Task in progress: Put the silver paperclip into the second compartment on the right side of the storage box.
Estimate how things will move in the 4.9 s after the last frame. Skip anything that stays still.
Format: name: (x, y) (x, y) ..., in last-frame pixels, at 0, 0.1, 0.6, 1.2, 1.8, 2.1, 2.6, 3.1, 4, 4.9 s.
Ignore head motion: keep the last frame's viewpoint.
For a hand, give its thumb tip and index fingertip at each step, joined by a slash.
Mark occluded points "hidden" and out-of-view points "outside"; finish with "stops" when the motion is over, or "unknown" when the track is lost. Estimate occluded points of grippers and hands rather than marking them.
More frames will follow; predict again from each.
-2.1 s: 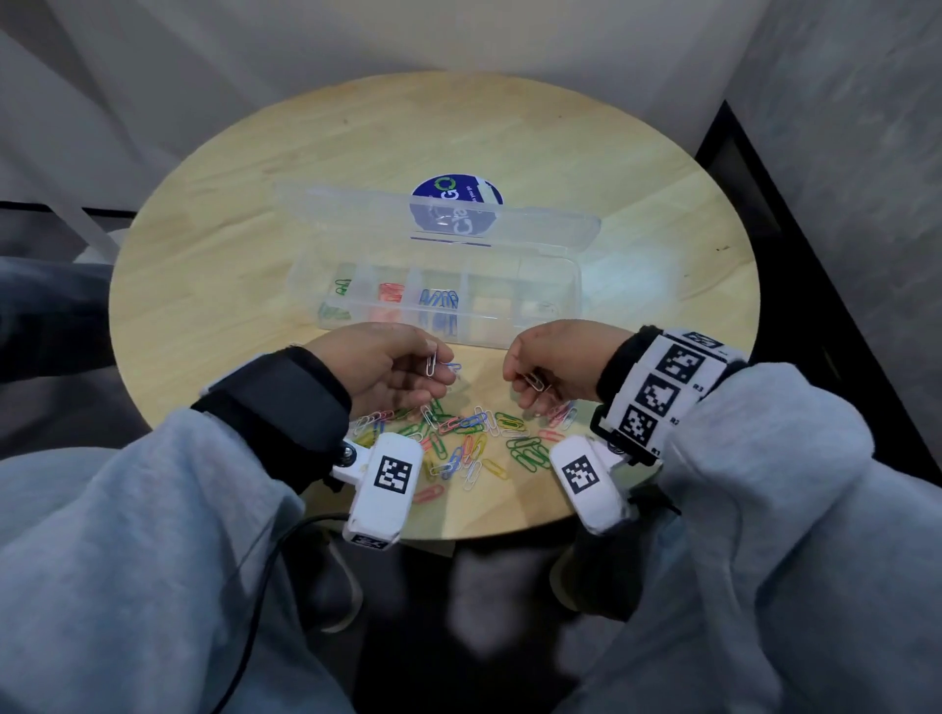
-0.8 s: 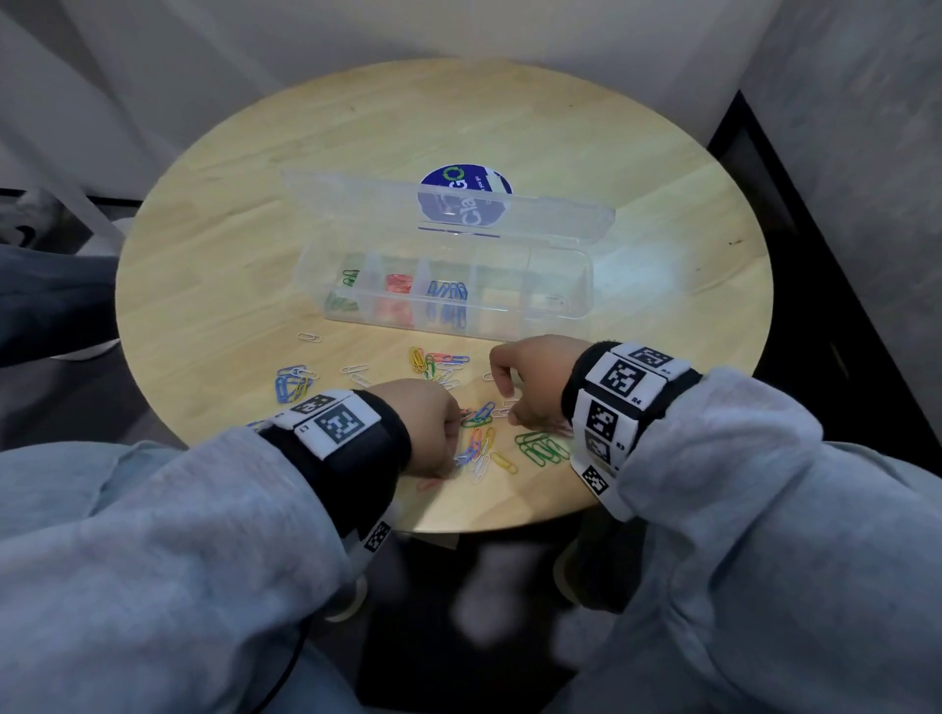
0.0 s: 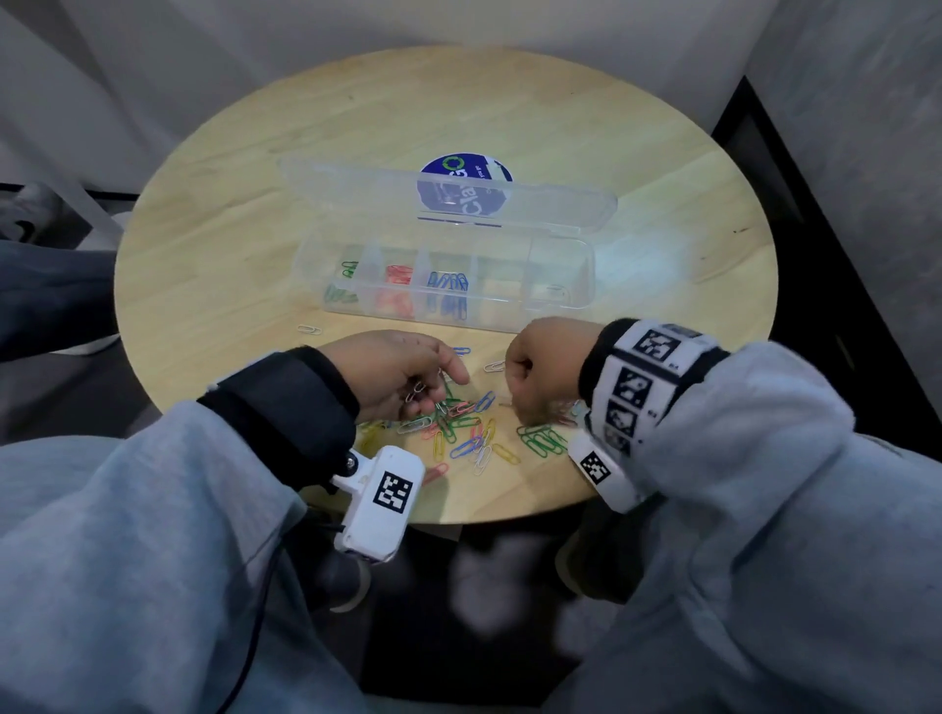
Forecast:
bunch of silver paperclips: (417, 392) hidden hidden hidden hidden hidden hidden (446, 354) hidden (411, 296)
bunch of silver paperclips: hidden hidden (577, 353) hidden hidden hidden (654, 323) (643, 319) hidden (543, 283)
left hand: (430, 380)/(461, 384) (459, 387)/(467, 398) (484, 458)/(467, 432) (471, 437)/(465, 422) (476, 441)/(465, 439) (471, 446)/(464, 445) (462, 362)/(452, 348) (478, 326)/(490, 338) (493, 382)/(505, 379) (438, 275)/(434, 273)
right hand: (518, 405)/(521, 402) (520, 382)/(533, 373) (557, 344)/(536, 347) (602, 377)/(623, 365) (593, 400)/(585, 399) (597, 406)/(596, 410) (628, 311)/(636, 302) (607, 281)/(616, 301) (610, 371)/(604, 366) (526, 276)/(522, 267)

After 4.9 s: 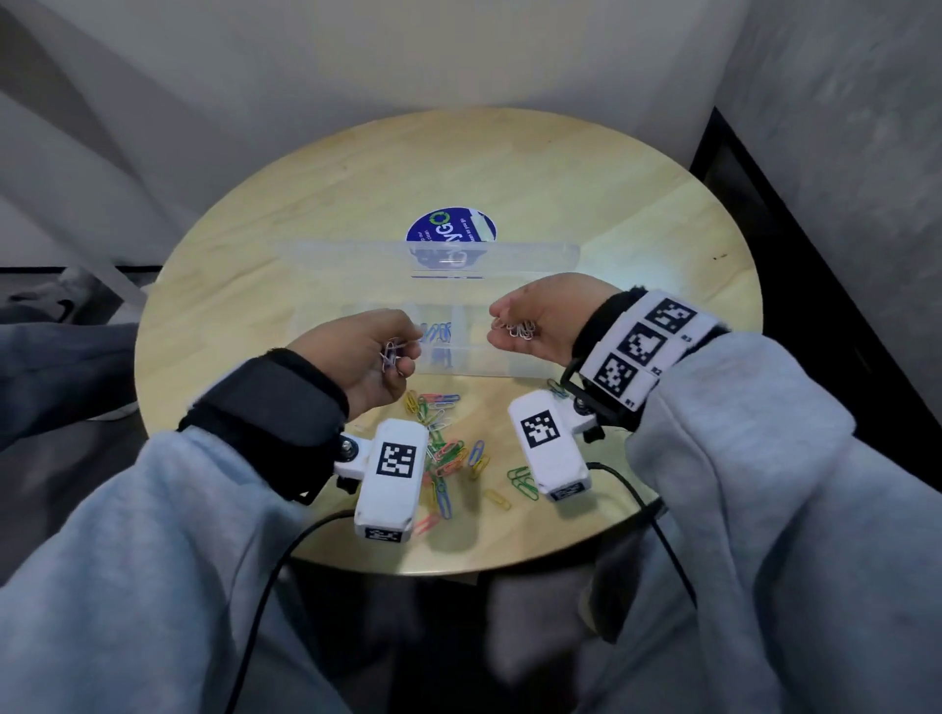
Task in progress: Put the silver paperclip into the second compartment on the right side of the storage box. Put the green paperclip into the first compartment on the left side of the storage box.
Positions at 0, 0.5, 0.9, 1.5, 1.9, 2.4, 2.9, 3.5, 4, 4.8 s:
bunch of green paperclips: hidden hidden hidden hidden hidden hidden hidden (453, 391) (445, 397) (433, 405)
left hand: (417, 332)/(410, 332) (493, 306)/(482, 300) (513, 295)/(510, 293) (526, 480)/(532, 438) (533, 473)/(531, 439) (529, 469)/(516, 453) (508, 424)/(501, 422) (467, 369)/(477, 393) (527, 430)/(512, 427) (438, 394)/(441, 392)
right hand: (503, 325)/(495, 317) (543, 331)/(506, 311) (587, 365)/(573, 374) (587, 392)/(562, 384) (582, 392)/(556, 384) (586, 400)/(585, 406) (606, 407)/(595, 409) (556, 465)/(575, 451) (587, 460)/(593, 459) (556, 399)/(544, 409)

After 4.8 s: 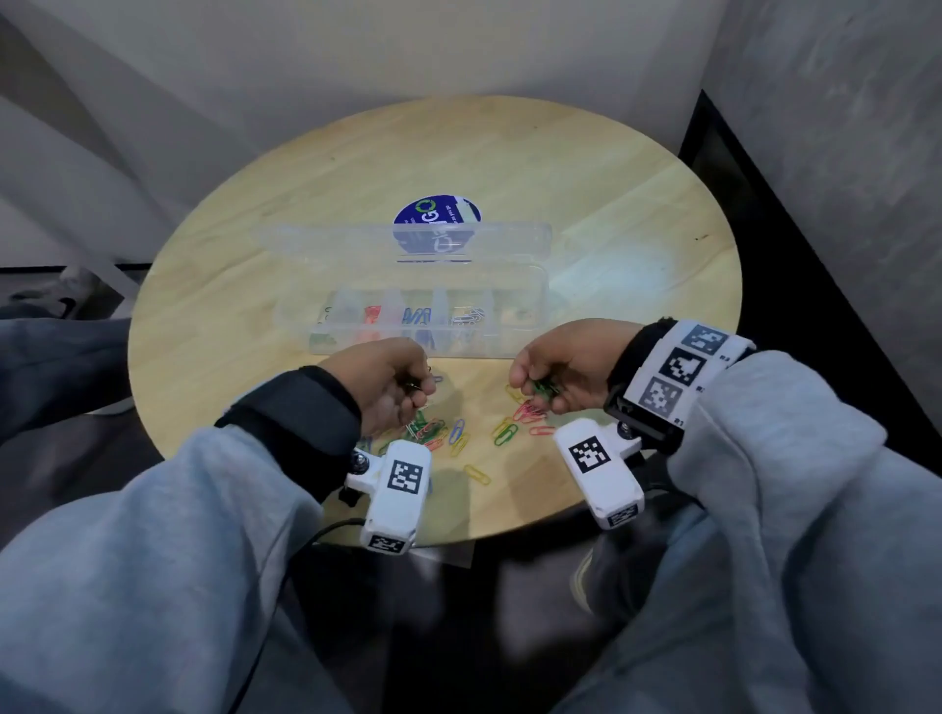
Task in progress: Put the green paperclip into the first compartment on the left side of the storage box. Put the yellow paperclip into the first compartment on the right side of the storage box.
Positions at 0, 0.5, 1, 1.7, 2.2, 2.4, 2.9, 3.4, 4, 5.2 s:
bunch of green paperclips: (411, 384) hidden hidden hidden hidden hidden (317, 348) (252, 312) (302, 309) hidden
bunch of green paperclips: (546, 387) hidden hidden hidden (522, 374) (511, 365) (467, 366) (380, 314) (302, 309) hidden
left hand: (417, 374)/(417, 371) (422, 432)/(421, 420) (439, 414)/(427, 413) (429, 421)/(434, 409) (435, 425)/(425, 425) (421, 392)/(413, 395) (319, 332)/(321, 325) (219, 282)/(262, 275) (220, 243)/(274, 235) (382, 391)/(403, 387)
right hand: (533, 377)/(518, 385) (517, 432)/(512, 424) (505, 444)/(494, 441) (505, 375)/(514, 371) (502, 368)/(482, 378) (495, 349)/(487, 363) (450, 358)/(434, 360) (404, 322)/(352, 298) (328, 288)/(304, 267) (525, 401)/(516, 398)

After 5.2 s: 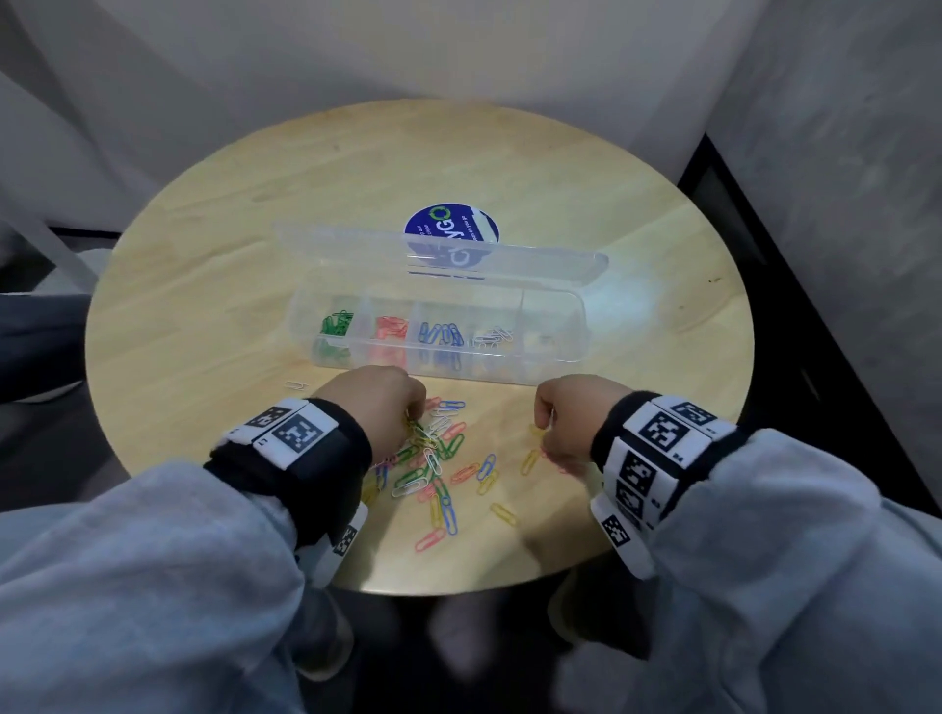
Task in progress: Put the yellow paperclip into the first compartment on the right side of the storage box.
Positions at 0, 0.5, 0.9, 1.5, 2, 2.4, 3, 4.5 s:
bunch of yellow paperclips: hidden hidden (392, 400) (366, 419) hidden hidden hidden hidden
bunch of yellow paperclips: hidden hidden (520, 437) hidden hidden hidden (608, 415) hidden
left hand: (402, 415)/(421, 410) (398, 430)/(398, 422) (388, 410)/(398, 406) (386, 404)/(406, 408) (416, 444)/(428, 433) (434, 446)/(424, 437) (423, 424)/(419, 432) (436, 465)/(465, 462)
right hand: (555, 437)/(543, 431) (539, 453)/(535, 455) (527, 430)/(508, 442) (501, 514)/(490, 475) (499, 503)/(499, 497) (507, 504)/(512, 502) (604, 406)/(584, 413) (532, 474)/(517, 458)

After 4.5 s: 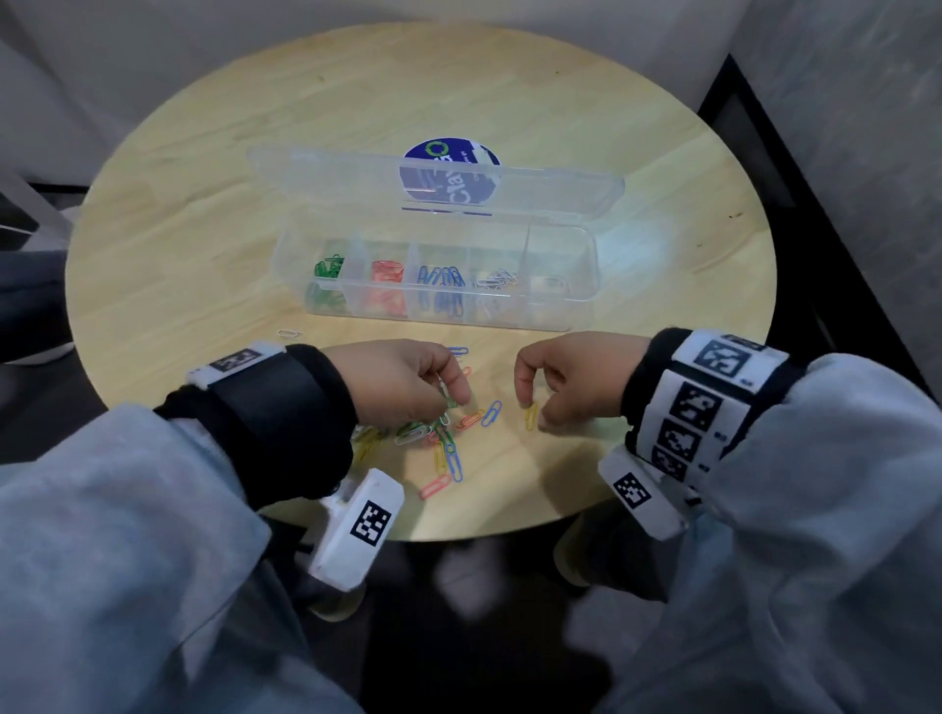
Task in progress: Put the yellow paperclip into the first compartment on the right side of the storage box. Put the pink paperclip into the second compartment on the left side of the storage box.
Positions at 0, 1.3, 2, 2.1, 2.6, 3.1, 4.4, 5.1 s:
bunch of yellow paperclips: hidden hidden hidden hidden (395, 336) (506, 263) (559, 285) hidden
bunch of yellow paperclips: hidden (498, 370) (511, 368) (513, 367) (563, 259) (549, 285) (549, 285) hidden
bunch of pink paperclips: hidden hidden hidden hidden hidden hidden (560, 409) (606, 328)
left hand: (439, 411)/(470, 408) (441, 452)/(441, 442) (436, 381)/(421, 371) (429, 375)/(413, 364) (419, 313)/(437, 298) (520, 212)/(547, 228) (484, 404)/(472, 394) (504, 374)/(528, 363)
right hand: (539, 420)/(524, 404) (485, 406)/(476, 393) (472, 414)/(482, 408) (485, 400)/(492, 396) (571, 274)/(548, 273) (601, 260)/(570, 244) (568, 406)/(568, 402) (603, 347)/(622, 334)

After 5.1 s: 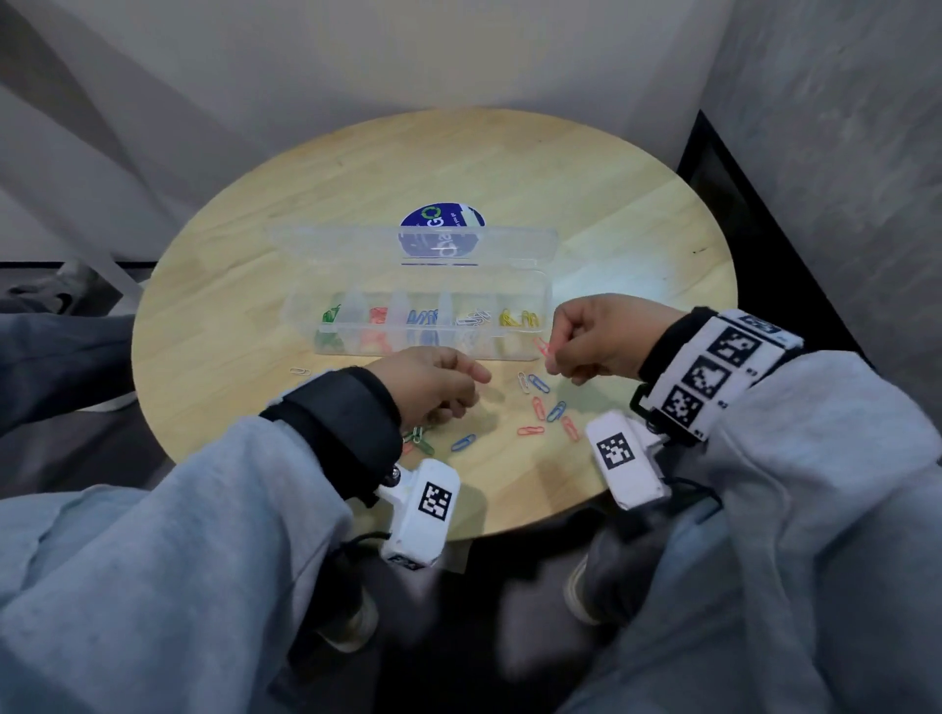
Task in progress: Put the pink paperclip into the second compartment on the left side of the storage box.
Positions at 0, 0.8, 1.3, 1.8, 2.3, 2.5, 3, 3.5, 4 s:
bunch of pink paperclips: (546, 352) (566, 346) (571, 368) (576, 388) (580, 406) (574, 403) hidden hidden hidden
left hand: (467, 395)/(483, 385) (526, 423)/(529, 416) (531, 439)/(517, 432) (476, 367)/(468, 349) (422, 481)/(409, 464) (416, 495)/(403, 476) (406, 406)/(395, 400) (370, 372)/(356, 368) (346, 396)/(361, 383)
right hand: (549, 369)/(557, 356) (573, 346)/(576, 335) (570, 415)/(591, 411) (565, 424)/(580, 428) (568, 394)/(560, 406) (551, 378)/(564, 392) (532, 407)/(554, 408) (471, 400)/(471, 394) (423, 382)/(427, 380)

